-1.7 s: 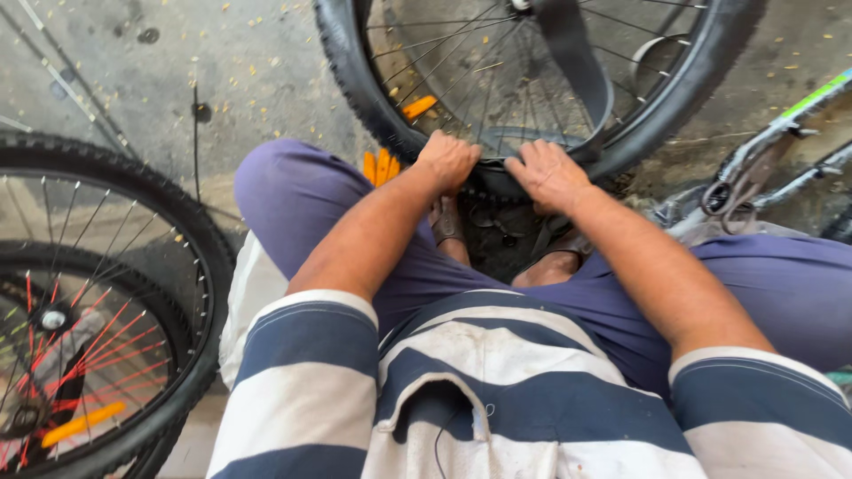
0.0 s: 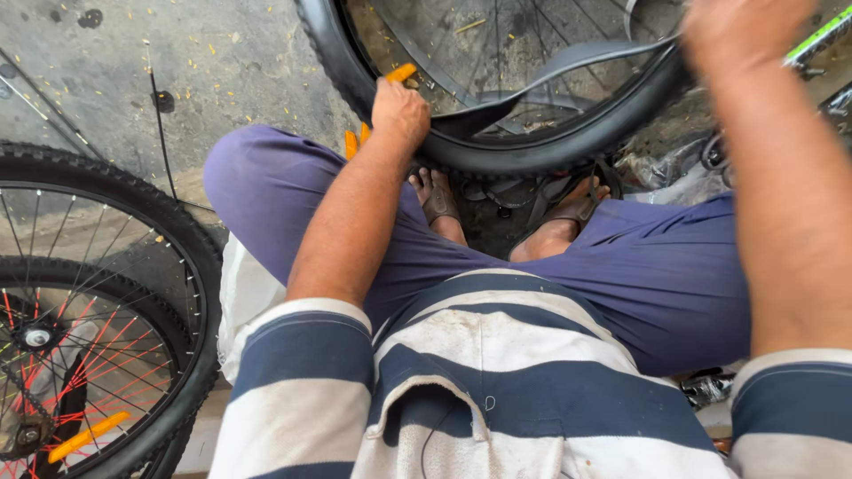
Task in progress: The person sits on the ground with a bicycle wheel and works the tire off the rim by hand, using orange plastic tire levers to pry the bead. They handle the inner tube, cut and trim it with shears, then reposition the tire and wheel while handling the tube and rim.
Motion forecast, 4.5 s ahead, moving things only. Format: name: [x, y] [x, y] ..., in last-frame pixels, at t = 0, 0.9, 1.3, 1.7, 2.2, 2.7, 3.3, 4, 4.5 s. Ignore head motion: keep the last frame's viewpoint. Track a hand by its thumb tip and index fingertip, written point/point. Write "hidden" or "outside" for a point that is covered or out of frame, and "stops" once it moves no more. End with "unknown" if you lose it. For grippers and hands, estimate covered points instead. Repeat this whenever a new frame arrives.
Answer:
bicycle wheel with black knobby tire: [506, 47] [512, 62] [515, 53] [505, 37] [516, 4] [523, 23] [524, 23] [509, 26] [519, 18]
black rubber inner tube: [566, 64] [513, 91] [518, 123] [605, 74] [591, 49] [480, 84] [602, 40] [560, 57] [496, 61]
left hand: [420, 111]/[412, 111] [507, 166]/[505, 141] [485, 160]/[487, 139] [482, 179]/[473, 131] [443, 167]/[443, 155] [420, 115]/[424, 104] [402, 149]/[397, 78] [392, 91]/[389, 92] [473, 169]/[487, 99]
right hand: [706, 28]/[726, 22] [543, 82]/[551, 68] [514, 124]/[532, 94] [500, 186]/[503, 139] [469, 197]/[461, 159] [537, 69]/[513, 45] [464, 123]/[452, 96] [441, 134]/[431, 93] [543, 48]/[535, 27]

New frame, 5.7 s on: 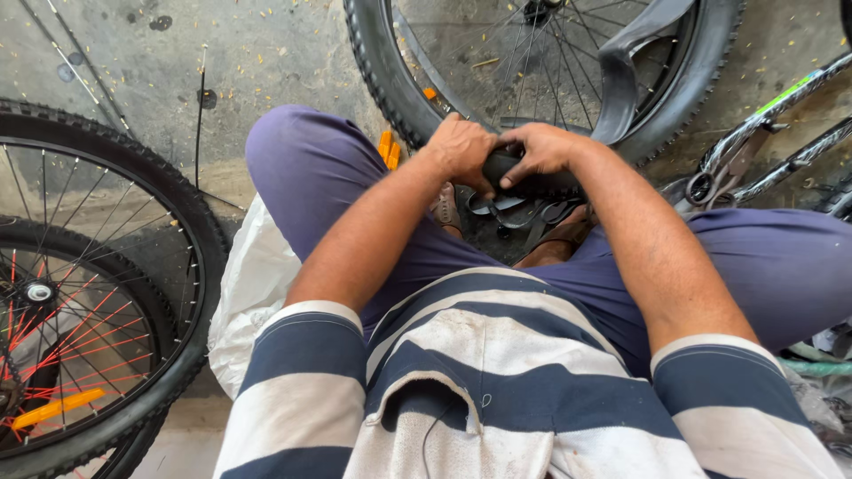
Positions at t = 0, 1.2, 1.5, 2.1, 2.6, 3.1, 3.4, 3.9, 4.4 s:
bicycle wheel with black knobby tire: [543, 60] [549, 18] [552, 37] [526, 47] [521, 62] [520, 66] [517, 86] stops
black rubber inner tube: [615, 80] outside [420, 48] [482, 153] [488, 153] [486, 155] [488, 145] [441, 119] [440, 126]
left hand: [480, 200]/[474, 154] [438, 113]/[450, 94] [440, 115]/[439, 94] [537, 205]/[537, 149] [537, 194]/[534, 181] [537, 191]/[539, 170] [535, 181]/[536, 162] [536, 187]/[539, 181] [534, 210]/[540, 176]
right hand: [509, 188]/[497, 156] [579, 164]/[580, 160] [612, 127]/[615, 124] [554, 148]/[552, 143] [578, 169]/[579, 142] [569, 151]/[575, 149] [575, 128]/[581, 130] [557, 178]/[572, 178] [626, 144]/[634, 137]

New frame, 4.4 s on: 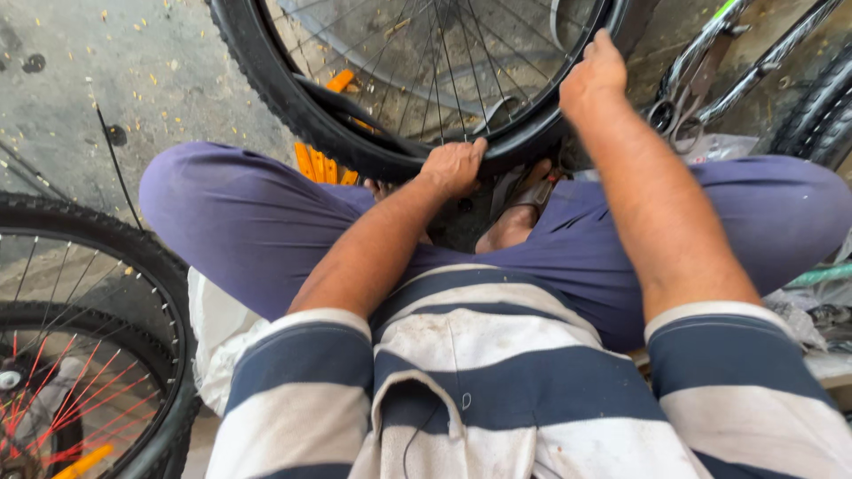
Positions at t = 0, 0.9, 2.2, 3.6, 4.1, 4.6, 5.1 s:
bicycle wheel with black knobby tire: [433, 53] [429, 29] outside outside [388, 34] [408, 24] [483, 46]
left hand: [481, 189]/[481, 151] [389, 181]/[402, 149] outside outside outside unknown
right hand: [567, 95]/[576, 83] [437, 194]/[429, 159] outside [308, 174]/[285, 134] [317, 218]/[307, 185] [321, 198]/[305, 176] [340, 27]/outside

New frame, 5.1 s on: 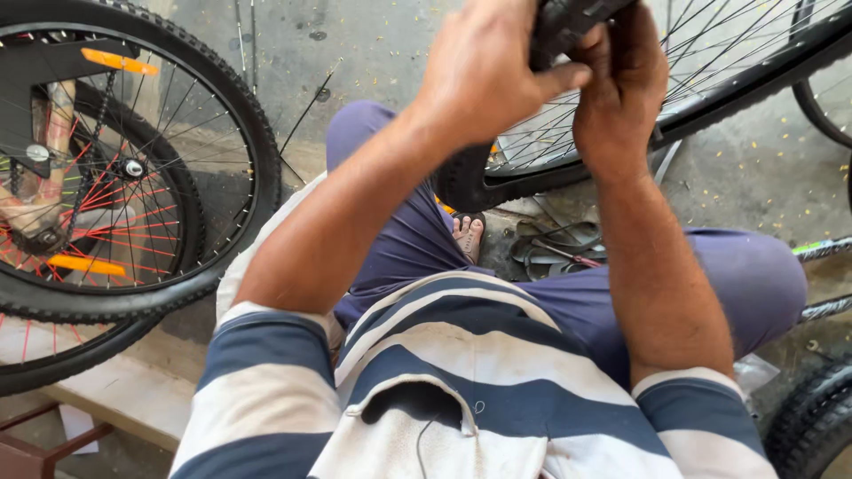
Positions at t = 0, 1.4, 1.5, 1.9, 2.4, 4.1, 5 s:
bicycle wheel with black knobby tire: [652, 73] [640, 70] [649, 62] [631, 43] [626, 42] [643, 81] [646, 38]
right hand: [583, 47]/[594, 20] [477, 115]/[479, 100] [498, 102]/[498, 86] [497, 100]/[504, 79] [454, 91]/[448, 77] [473, 120]/[481, 108] [482, 78]/[468, 53]

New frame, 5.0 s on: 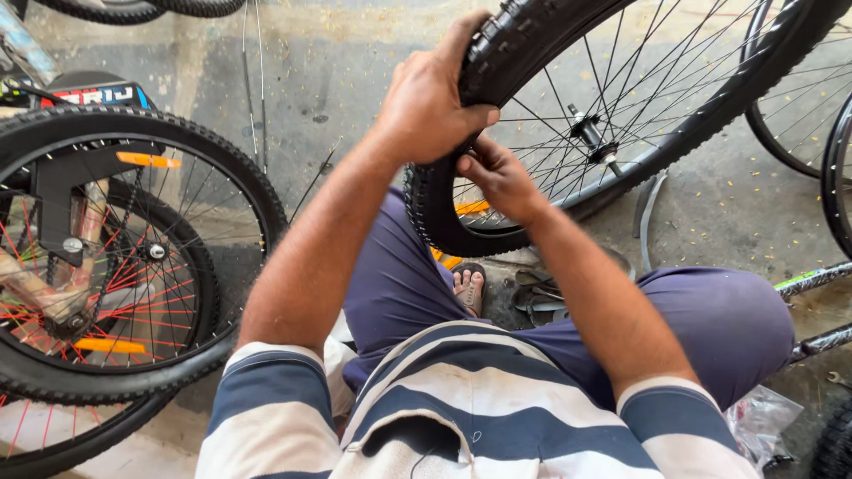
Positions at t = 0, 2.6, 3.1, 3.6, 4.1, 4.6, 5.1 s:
bicycle wheel with black knobby tire: [599, 120] [601, 131] [588, 117] [594, 112] [615, 139] [625, 135] [626, 149]
metal tire lever with red handle: hidden hidden hidden hidden [513, 151] [506, 179] [427, 174]
left hand: [487, 115]/[480, 13] [518, 89]/[498, 62] [497, 110]/[488, 28] [495, 98]/[488, 15] [503, 105]/[498, 17] [505, 95]/[500, 14] [507, 103]/[506, 46]
right hand: [465, 159]/[450, 139] [552, 292]/[556, 300] [549, 285]/[553, 294] [534, 293]/[543, 290] [523, 159]/[510, 164] [500, 161]/[488, 169] [436, 144]/[430, 147]

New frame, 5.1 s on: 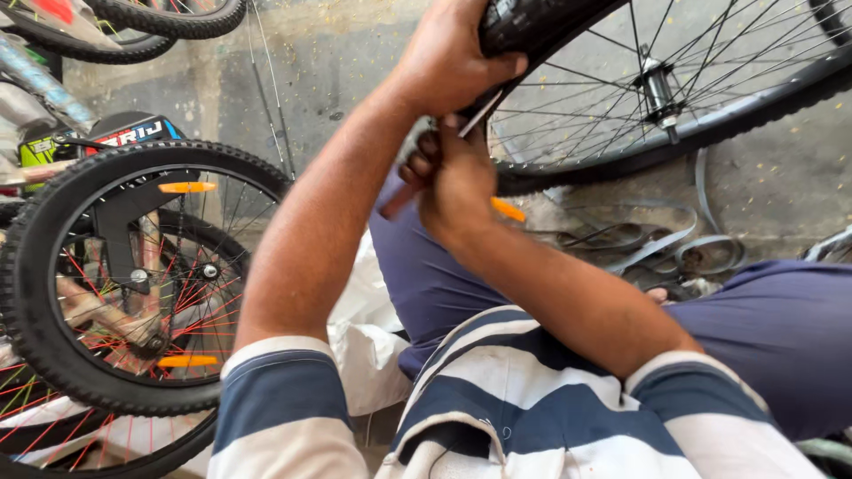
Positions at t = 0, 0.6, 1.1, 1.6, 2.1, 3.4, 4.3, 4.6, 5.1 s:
bicycle wheel with black knobby tire: [655, 87] [641, 114] [631, 112] [643, 125] [628, 114] [661, 119] [686, 108] [699, 120] [722, 140]
metal tire lever with red handle: [442, 153] [532, 171] [501, 163] [513, 192] [527, 155] [556, 162] [522, 174] [591, 205] [606, 155]
left hand: [515, 62]/outside [514, 134]/[455, 64] [491, 116]/[461, 74] [533, 132]/[511, 81] [504, 132]/[483, 100] [538, 105]/[507, 63] [572, 93]/[554, 58] unknown
right hand: [446, 120]/[441, 125] [524, 176]/[518, 172] [481, 155]/[480, 179] [501, 190]/[503, 184] [527, 163]/[525, 154] [534, 155]/[537, 155] [515, 133]/[516, 143] [568, 197]/[569, 187] [604, 162]/[603, 160]

